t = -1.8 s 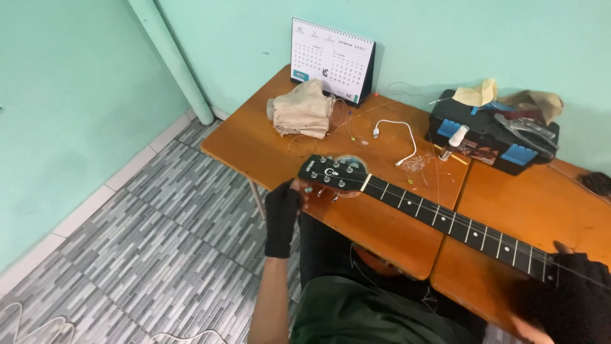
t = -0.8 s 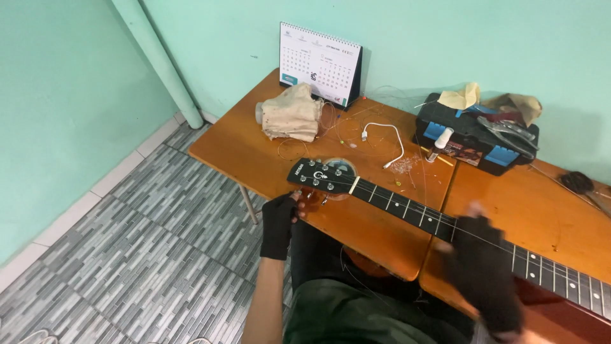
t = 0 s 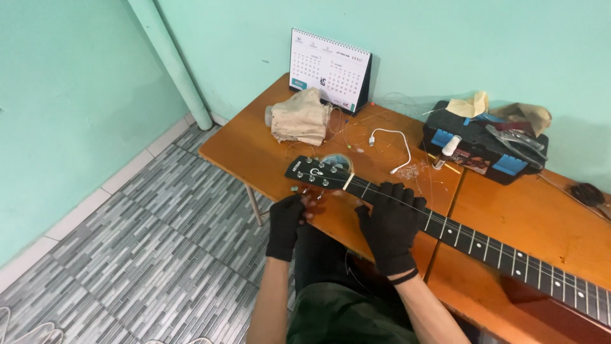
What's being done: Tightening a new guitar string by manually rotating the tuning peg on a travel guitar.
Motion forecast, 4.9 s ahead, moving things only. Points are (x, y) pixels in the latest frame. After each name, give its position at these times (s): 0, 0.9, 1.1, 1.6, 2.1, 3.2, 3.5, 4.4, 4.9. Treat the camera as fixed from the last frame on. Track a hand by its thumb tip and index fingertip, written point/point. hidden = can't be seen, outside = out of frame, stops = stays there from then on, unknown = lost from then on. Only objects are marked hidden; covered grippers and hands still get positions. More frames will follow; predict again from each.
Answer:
new guitar string: (449, 225) (460, 233) (460, 233) (455, 230) (457, 232) stops
right hand: (363, 205)/(390, 184) (445, 249)/(468, 228) (413, 240)/(444, 215) (393, 220)/(419, 198) (396, 221)/(420, 198) (396, 220)/(419, 199) (377, 215)/(402, 192) (370, 206)/(390, 186) (370, 206)/(389, 186)

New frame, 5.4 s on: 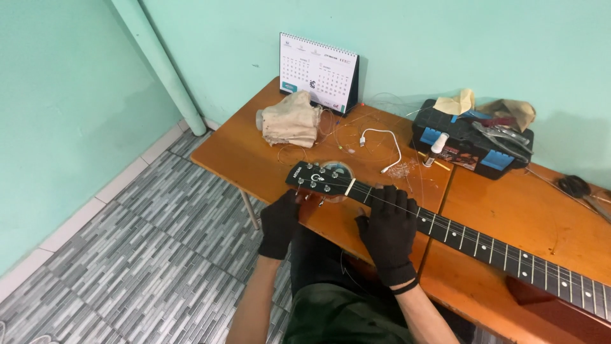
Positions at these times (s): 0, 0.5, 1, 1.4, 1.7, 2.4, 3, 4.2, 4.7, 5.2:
left hand: (301, 191)/(297, 200) (297, 192)/(298, 199) (295, 193)/(297, 199) (294, 191)/(301, 201) (301, 186)/(296, 192) (297, 196)/(301, 198) (300, 197)/(302, 204) (297, 192)/(306, 213) (294, 196)/(301, 198) (293, 191)/(296, 194)
right hand: (361, 206)/(377, 186) (360, 207)/(378, 184) (360, 207)/(378, 186) (360, 208)/(377, 185) (362, 211)/(379, 187) (465, 268)/(512, 231) (413, 256)/(472, 225) (417, 247)/(454, 210) (514, 281)/(543, 254) (409, 252)/(448, 214)

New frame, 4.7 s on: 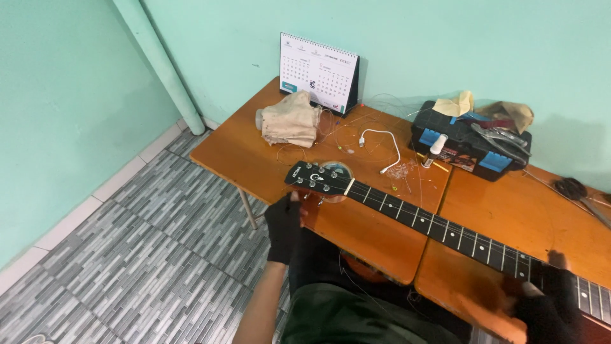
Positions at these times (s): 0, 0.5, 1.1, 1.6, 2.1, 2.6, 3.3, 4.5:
right hand: (512, 282)/(542, 255) (409, 252)/(448, 214) (367, 240)/(407, 201) (354, 237)/(391, 194) (350, 234)/(387, 192) (351, 235)/(386, 192) (346, 232)/(378, 189) (347, 232)/(384, 191)

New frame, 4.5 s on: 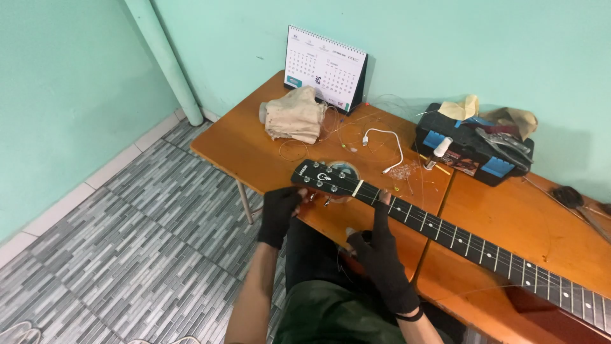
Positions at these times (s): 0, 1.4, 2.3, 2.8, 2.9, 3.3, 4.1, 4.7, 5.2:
right hand: (349, 231)/(387, 191) (344, 233)/(381, 190) (356, 234)/(387, 192) (502, 289)/(509, 273) (488, 282)/(515, 254) (400, 237)/(440, 204) (377, 234)/(415, 200) stops

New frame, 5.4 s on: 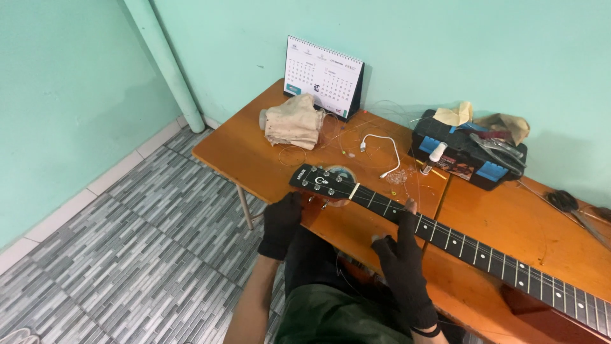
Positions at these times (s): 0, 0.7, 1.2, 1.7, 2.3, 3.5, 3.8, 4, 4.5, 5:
left hand: (301, 199)/(299, 204) (301, 197)/(302, 200) (300, 200)/(302, 197) (300, 200)/(298, 206) (299, 200)/(299, 205) (299, 201)/(300, 201) (299, 191)/(307, 207) (302, 197)/(305, 199) (298, 189)/(310, 204) (294, 188)/(300, 198)

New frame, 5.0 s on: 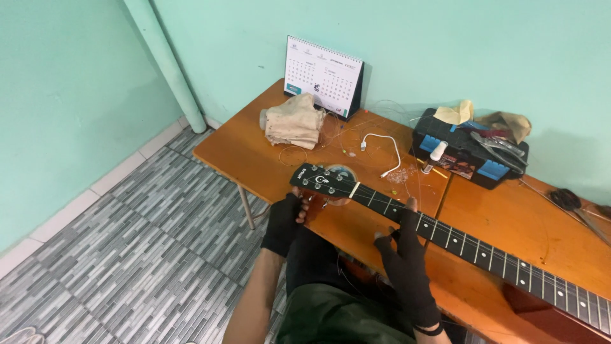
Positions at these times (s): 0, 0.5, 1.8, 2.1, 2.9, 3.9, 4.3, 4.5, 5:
left hand: (295, 187)/(301, 197) (293, 200)/(300, 197) (300, 192)/(304, 202) (299, 193)/(301, 198) (300, 189)/(300, 205) (305, 198)/(298, 196) (299, 188)/(301, 208) stops
right hand: (378, 237)/(412, 200) (395, 227)/(443, 204) (434, 244)/(474, 207) (434, 246)/(452, 207) (357, 209)/(387, 178) (357, 211)/(387, 181) (357, 218)/(384, 186) (374, 225)/(409, 198) (484, 197)/(499, 188)

